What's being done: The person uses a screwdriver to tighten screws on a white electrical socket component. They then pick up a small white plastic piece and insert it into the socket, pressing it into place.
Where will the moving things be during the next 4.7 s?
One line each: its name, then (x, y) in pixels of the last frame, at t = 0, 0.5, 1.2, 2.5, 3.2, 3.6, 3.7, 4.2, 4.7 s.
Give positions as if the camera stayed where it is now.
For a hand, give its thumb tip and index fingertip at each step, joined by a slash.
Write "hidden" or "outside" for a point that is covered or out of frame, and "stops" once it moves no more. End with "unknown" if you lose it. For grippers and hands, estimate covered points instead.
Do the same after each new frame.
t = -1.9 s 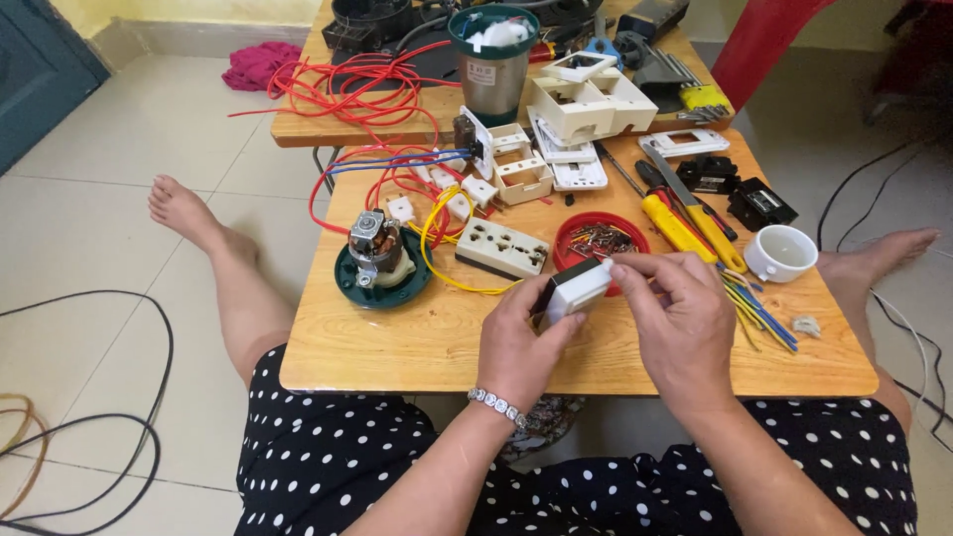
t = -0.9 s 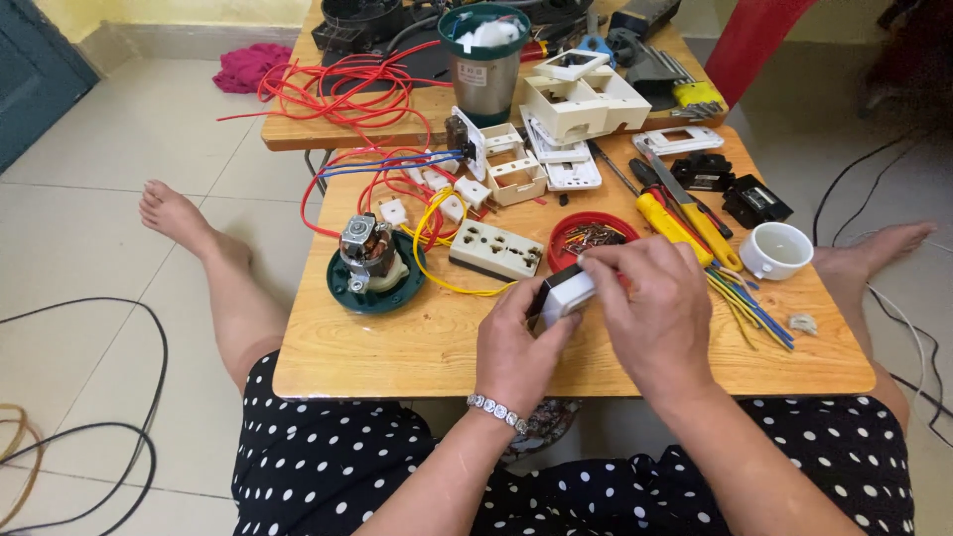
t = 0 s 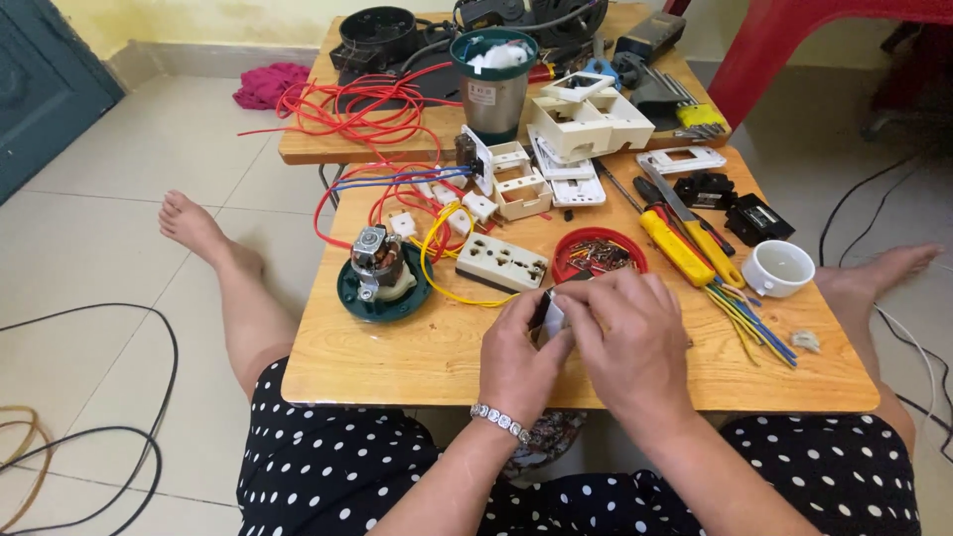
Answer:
white and black power socket block with yellow wire: (552, 316) (559, 314) (553, 318) (553, 316) (556, 319) (562, 327) stops
small white cotton wad: (552, 295) (567, 287) (554, 297) (553, 289) (622, 278) (586, 293) (614, 291) (590, 303) (601, 296)
left hand: (577, 334)/(559, 300) (576, 334)/(558, 301) (576, 335)/(561, 299) (575, 333)/(560, 299) (571, 343)/(552, 288) (565, 360)/(547, 310) (567, 357)/(548, 318) (563, 354)/(546, 320) (560, 354)/(548, 321)
right hand: (560, 300)/(556, 295) (575, 290)/(576, 283) (564, 301)/(560, 294) (561, 291)/(559, 286) (630, 275)/(628, 265) (596, 302)/(590, 281) (621, 303)/(617, 285) (597, 312)/(600, 303) (608, 304)/(612, 299)

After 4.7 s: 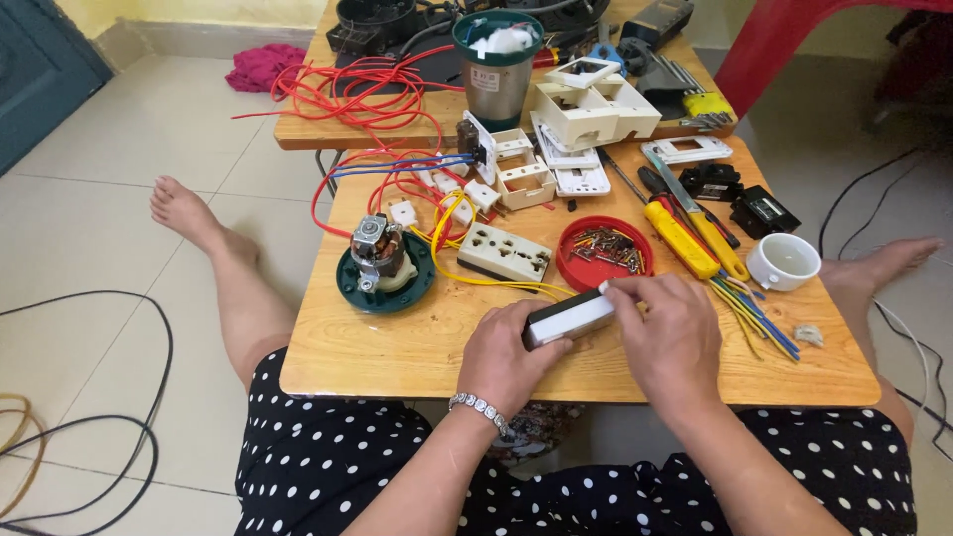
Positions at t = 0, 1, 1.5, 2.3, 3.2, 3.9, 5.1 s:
white and black power socket block with yellow wire: (569, 317) (563, 312) (575, 316) (576, 311) (546, 316) (547, 315) (569, 313)
small white cotton wad: (605, 287) (538, 318) (623, 284) (618, 284) (543, 295) hidden (594, 312)
left hand: (563, 345)/(550, 312) (554, 340)/(548, 316) (567, 353)/(545, 293) (543, 300)/(538, 278) (519, 294)/(535, 281) (518, 293)/(536, 284) (538, 300)/(537, 283)
right hand: (611, 296)/(615, 291) (549, 322)/(547, 315) (629, 291)/(631, 284) (625, 290)/(622, 281) (549, 299)/(549, 292) (552, 310)/(556, 304) (602, 331)/(593, 317)

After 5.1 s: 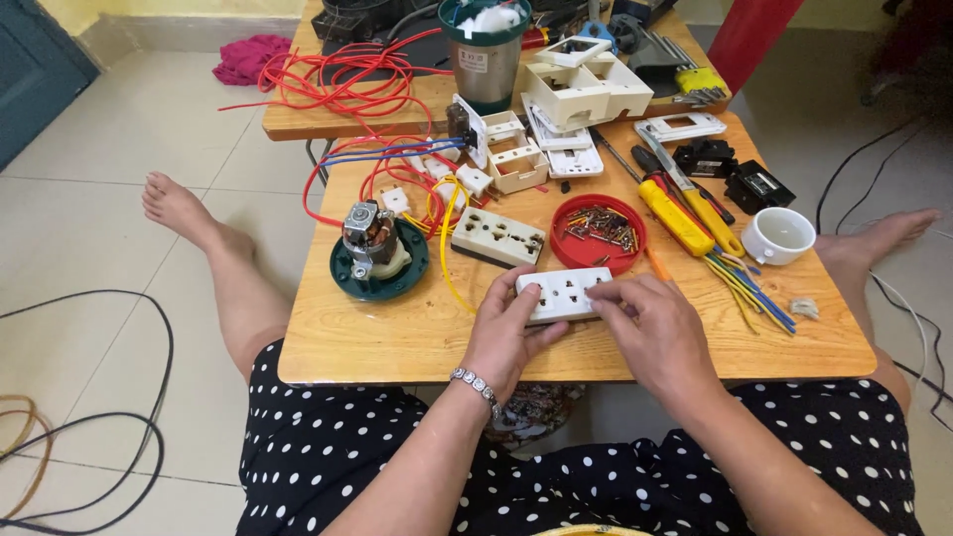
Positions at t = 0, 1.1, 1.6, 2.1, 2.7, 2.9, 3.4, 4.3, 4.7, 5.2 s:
white and black power socket block with yellow wire: (564, 295) (568, 291) (568, 296) (532, 300) (561, 288) (530, 307) (553, 300) (586, 295) (594, 289) (583, 286)
small white cotton wad: (590, 293) hidden hidden hidden (533, 319) (524, 284) hidden hidden hidden hidden
left hand: (533, 282)/(532, 266) (515, 281)/(531, 271) (516, 279)/(535, 269) (497, 269)/(534, 272) (492, 263)/(536, 265) (496, 261)/(539, 265) (496, 264)/(537, 269) (585, 295)/(555, 276) (596, 308)/(576, 273) (595, 306)/(578, 273)
right hand: (598, 312)/(589, 299) (543, 320)/(534, 313) (597, 313)/(597, 305) (532, 307)/(531, 300) (543, 321)/(536, 316) (529, 298)/(528, 290) (574, 283)/(569, 274) (629, 282)/(630, 268) (625, 274)/(617, 262) (602, 287)/(607, 279)

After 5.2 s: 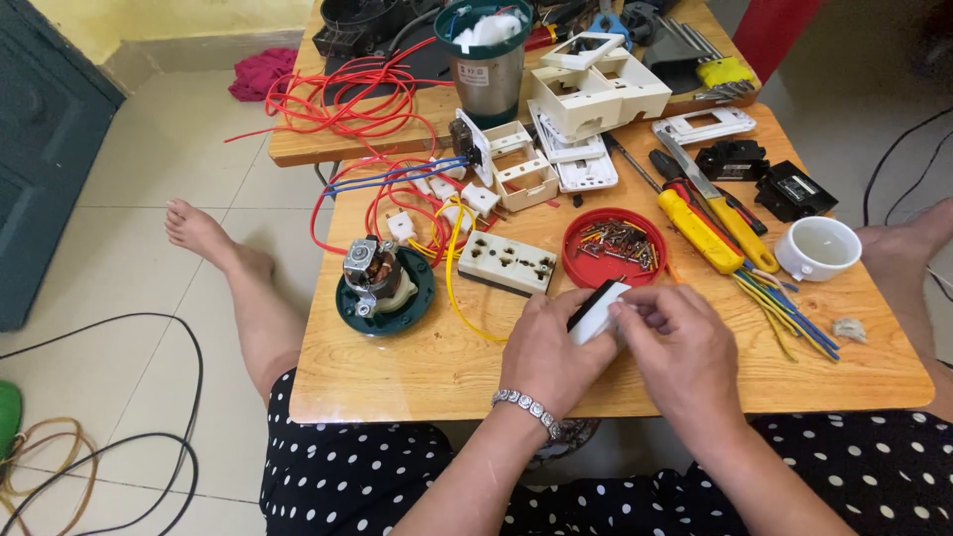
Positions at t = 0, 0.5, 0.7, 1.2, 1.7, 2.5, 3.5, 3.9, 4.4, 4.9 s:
white and black power socket block with yellow wire: (597, 313) (597, 312) (594, 312) (593, 314) (594, 330) (615, 321) (603, 297) (603, 296) (604, 322) (609, 335)
left hand: (610, 337)/(592, 296) (607, 336)/(591, 297) (605, 339)/(592, 298) (609, 329)/(593, 300) (608, 343)/(603, 302) (616, 348)/(603, 303) (629, 314)/(600, 281) (627, 308)/(596, 282) (625, 295)/(599, 282) (624, 284)/(610, 294)
right hand: (618, 314)/(623, 304) (608, 316)/(609, 310) (610, 317)/(610, 309) (602, 320)/(603, 313) (602, 320)/(604, 313) (631, 292)/(633, 289) (640, 275)/(639, 272) (642, 276)/(640, 274) (631, 277)/(626, 272) (629, 286)/(623, 274)

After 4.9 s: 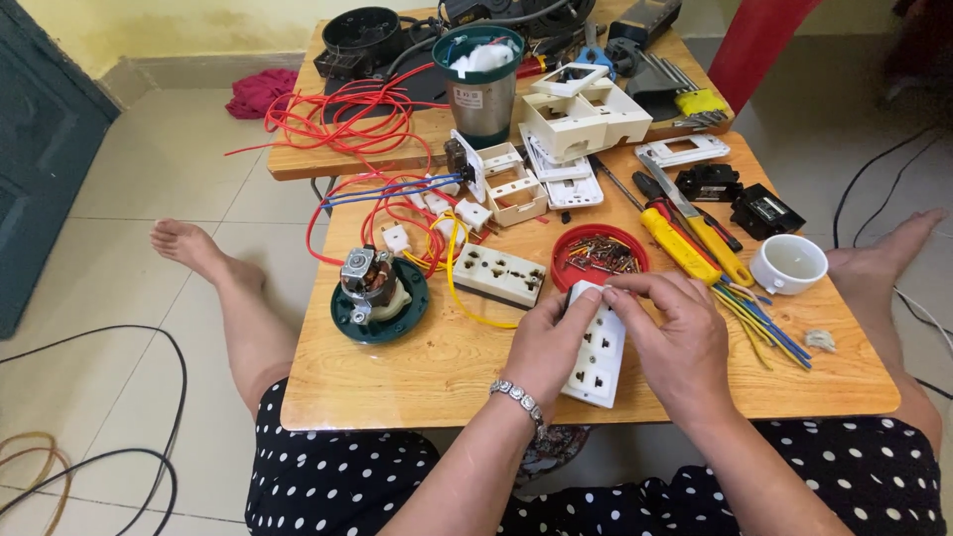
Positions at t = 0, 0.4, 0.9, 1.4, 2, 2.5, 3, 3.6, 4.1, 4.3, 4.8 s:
white and black power socket block with yellow wire: (596, 344) (597, 350) (593, 350) (574, 332) (582, 333) (573, 328) (576, 332) (585, 334) stops
small white cotton wad: (605, 290) (597, 295) (587, 300) (583, 298) (593, 275) (584, 284) (586, 286) (601, 283) (596, 287) (598, 284) (602, 282)
left hand: (609, 294)/(596, 306) (594, 284)/(591, 308) (582, 289)/(582, 313) (554, 280)/(560, 298) (561, 281)/(568, 298) (545, 275)/(556, 295) (553, 280)/(559, 300) (565, 283)/(567, 300) (565, 282)/(570, 299) (570, 284)/(572, 300) (574, 283)/(579, 300)
right hand: (613, 296)/(608, 285) (606, 306)/(597, 291) (597, 314)/(586, 300) (594, 311)/(587, 301) (597, 284)/(596, 274) (586, 298)/(587, 289) (592, 296)/(591, 287) (609, 289)/(602, 283) (605, 297)/(599, 284) (605, 292)/(599, 280) (608, 292)/(607, 277)

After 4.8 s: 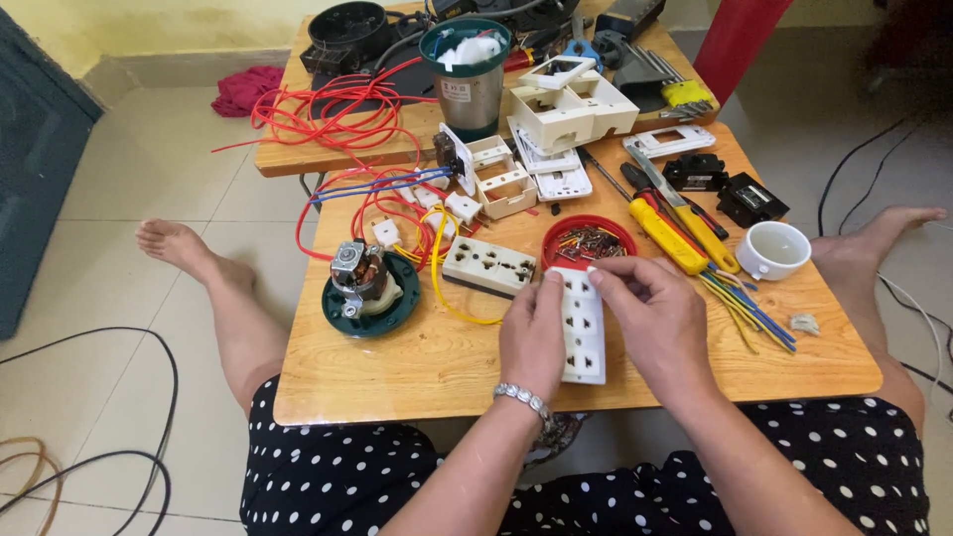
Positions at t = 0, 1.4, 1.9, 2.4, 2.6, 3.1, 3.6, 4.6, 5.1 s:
white and black power socket block with yellow wire: (579, 326) (553, 313) (551, 312) (561, 307) (574, 307) (586, 296) (585, 291) (564, 280) (561, 288)
small white cotton wad: (590, 271) (564, 280) (559, 288) (574, 291) (587, 277) (600, 269) (598, 270) (580, 285) (573, 275)
left hand: (562, 272)/(568, 290) (524, 271)/(553, 289) (533, 259)/(549, 281) (547, 256)/(553, 272) (560, 257)/(567, 273) (575, 246)/(581, 266) (571, 240)/(578, 261) (542, 228)/(556, 251) (534, 234)/(555, 258)
right hand: (596, 281)/(594, 267) (566, 289)/(567, 275) (563, 296)/(562, 284) (576, 295)/(577, 284) (591, 283)/(589, 273) (602, 272)/(602, 260) (602, 276)/(600, 264) (583, 290)/(580, 276) (574, 282)/(573, 271)

